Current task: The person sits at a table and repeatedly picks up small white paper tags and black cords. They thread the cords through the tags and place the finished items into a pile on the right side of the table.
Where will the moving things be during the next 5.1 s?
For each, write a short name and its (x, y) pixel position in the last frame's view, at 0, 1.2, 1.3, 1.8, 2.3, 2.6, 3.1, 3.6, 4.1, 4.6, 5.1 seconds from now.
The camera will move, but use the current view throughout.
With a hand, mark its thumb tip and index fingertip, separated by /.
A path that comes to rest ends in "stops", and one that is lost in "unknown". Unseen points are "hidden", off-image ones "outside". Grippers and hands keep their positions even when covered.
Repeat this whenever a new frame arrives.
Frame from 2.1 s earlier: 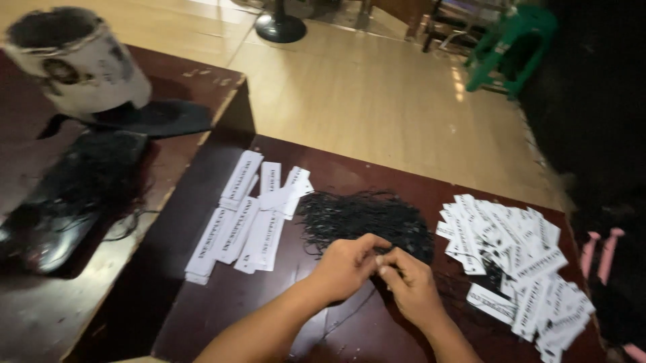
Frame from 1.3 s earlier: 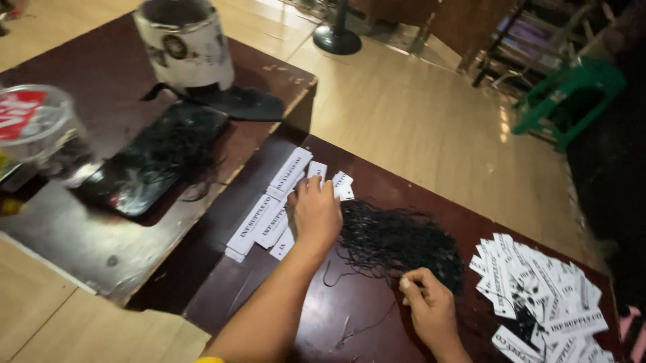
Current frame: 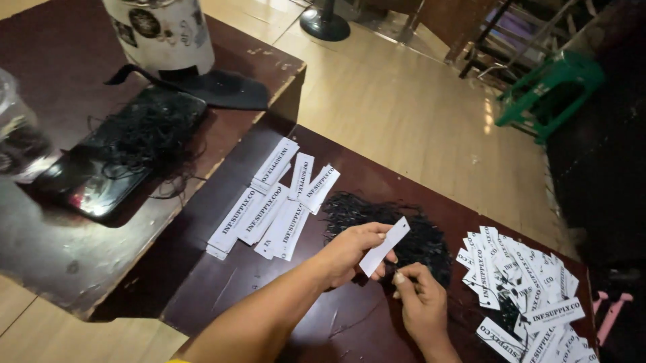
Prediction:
white paper tag: (385, 247) (400, 268) (394, 274) (384, 297) (395, 303) (396, 303) (402, 262) (415, 253) (442, 243) (462, 245) (573, 287)
thin black cord: (367, 315) (368, 311) (367, 312) (352, 323) (360, 318) (361, 317) (371, 306) (386, 277) (399, 260) (412, 276) (475, 317)
left hand: (382, 241)/(399, 233) (405, 272)/(412, 267) (404, 274)/(415, 262) (398, 269)/(399, 273) (399, 269)/(395, 271) (396, 267)/(394, 273) (390, 258)/(391, 260) (370, 216)/(362, 226) (382, 232)/(376, 241) (390, 254)/(386, 254) (380, 249)/(376, 249)
right hand: (400, 274)/(396, 281) (413, 269)/(408, 273) (414, 268)/(410, 271) (407, 274)/(402, 282) (410, 272)/(401, 278) (407, 272)/(400, 280) (407, 276)/(413, 284) (413, 273)/(410, 275) (433, 265)/(431, 277) (455, 270)/(466, 261) (538, 294)/(536, 292)

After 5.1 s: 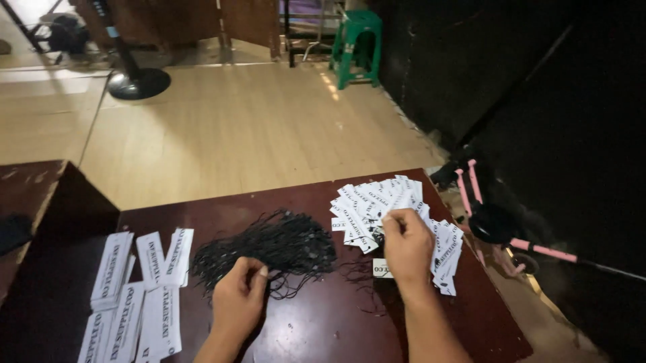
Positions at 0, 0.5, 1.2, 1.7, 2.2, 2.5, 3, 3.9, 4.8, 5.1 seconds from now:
thin black cord: hidden hidden hidden hidden hidden hidden (312, 275) (308, 283) (300, 294) (301, 293)
left hand: (263, 273)/(261, 274) (265, 271)/(263, 273) (278, 278)/(279, 273) (300, 295)/(295, 289) (298, 289)/(293, 288) (293, 287)/(290, 284) (288, 281)/(292, 279) (296, 287)/(295, 276) (293, 291)/(296, 286) (299, 288)/(298, 297)
right hand: (387, 221)/(386, 220) (381, 230)/(384, 234) (322, 281)/(327, 283) (324, 279)/(331, 280) (321, 283)/(331, 286) (324, 277)/(331, 279) (329, 266)/(322, 257) (321, 282)/(314, 273) (304, 292)/(308, 299) (304, 289)/(309, 297)

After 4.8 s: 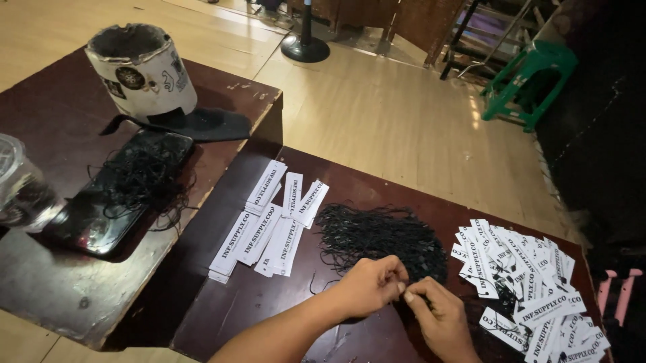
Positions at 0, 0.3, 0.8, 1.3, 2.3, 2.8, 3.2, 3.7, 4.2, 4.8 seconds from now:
white paper tag: hidden hidden hidden hidden hidden hidden hidden hidden (288, 252) (349, 261)
white paper tag: (286, 247) (286, 247) (286, 247) (286, 247) (286, 247) (289, 249) (292, 250) (295, 252) (309, 210) (309, 210)
thin black cord: (404, 292) (403, 292) (403, 294) (401, 290) (336, 330) (336, 319) (341, 292) (342, 282) (344, 282) (361, 285)
left hand: (399, 286)/(403, 283) (405, 286)/(399, 294) (404, 288)/(396, 291) (401, 283)/(396, 285) (270, 237)/(255, 234) (299, 215)/(289, 215) (314, 210)/(304, 204) (299, 209)/(299, 205) (287, 205)/(287, 203) (338, 266)/(342, 255)
right hand: (409, 292)/(409, 301) (410, 290)/(410, 300) (407, 294)/(404, 298) (408, 290)/(406, 297) (355, 296)/(355, 300) (341, 282)/(342, 287) (346, 277)/(347, 282) (349, 274)/(346, 283) (349, 268)/(349, 277) (372, 262)/(369, 265)

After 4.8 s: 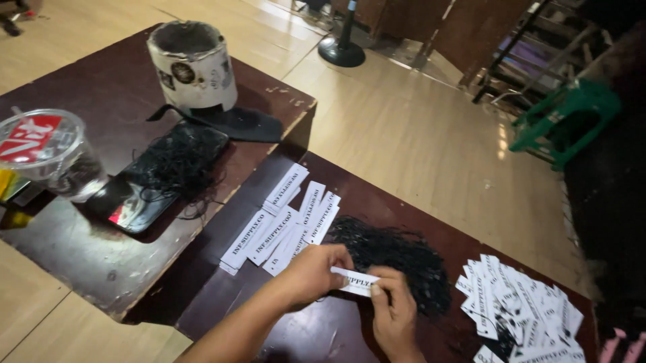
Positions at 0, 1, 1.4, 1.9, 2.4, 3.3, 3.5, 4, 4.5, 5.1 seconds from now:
white paper tag: (355, 281) (386, 305) (385, 316) (377, 317) (389, 305) (373, 310) (373, 306) (385, 280) (390, 276) (415, 267)
thin black cord: (363, 308) (395, 316) (390, 326) (389, 312) (388, 318) (383, 315) (380, 316) (379, 311) (391, 312) (385, 299)
left hand: (344, 284)/(349, 274) (397, 291)/(406, 287) (398, 298)/(403, 294) (396, 292)/(394, 298) (394, 293)/(390, 301) (393, 285)/(384, 296) (390, 282)/(383, 294) (384, 270)/(391, 276) (394, 302)/(395, 303) (372, 259)/(367, 264)
right hand: (378, 287)/(374, 289) (417, 294)/(413, 292) (413, 297)/(409, 302) (407, 296)/(404, 306) (406, 296)/(406, 307) (398, 299)/(400, 284) (390, 303)/(399, 293) (400, 298)/(404, 300) (402, 297)/(401, 294) (420, 291)/(417, 296)

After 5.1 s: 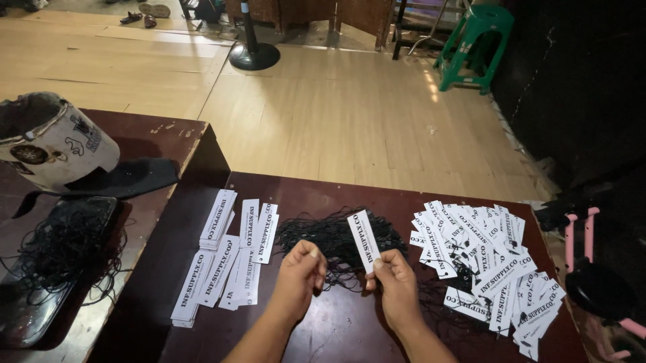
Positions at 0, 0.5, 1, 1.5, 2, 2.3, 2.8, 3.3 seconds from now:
white paper tag: (364, 241) (390, 233) (411, 239) (477, 272) (558, 292) (552, 290) (523, 283) (435, 266)
thin black cord: (345, 283) (348, 270) (364, 280) (405, 308) (445, 322) (444, 324) (442, 319) (417, 317)
left hand: (319, 252)/(315, 259) (313, 248)/(311, 258) (323, 254)/(322, 263) (366, 312)/(361, 316) (367, 309)/(365, 309) (369, 312)/(366, 312) (390, 326)/(397, 300) (410, 318)/(407, 315)
right hand: (376, 261)/(375, 267) (393, 259)/(391, 265) (413, 266)/(415, 271) (469, 299)/(476, 300) (545, 321)/(552, 321) (539, 319)/(546, 318) (516, 317)/(526, 315) (434, 300)/(441, 295)

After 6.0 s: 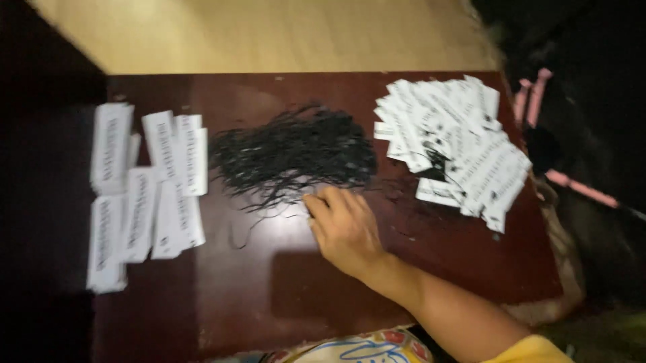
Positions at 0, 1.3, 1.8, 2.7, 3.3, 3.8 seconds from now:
thin black cord: hidden (312, 208) (321, 181) (307, 240) (285, 274) (298, 255)
right hand: (308, 218)/(304, 200) (332, 197)/(332, 196) (366, 177)/(360, 171) (319, 236)/(310, 218) (299, 243)/(302, 250) (311, 218)/(311, 218)

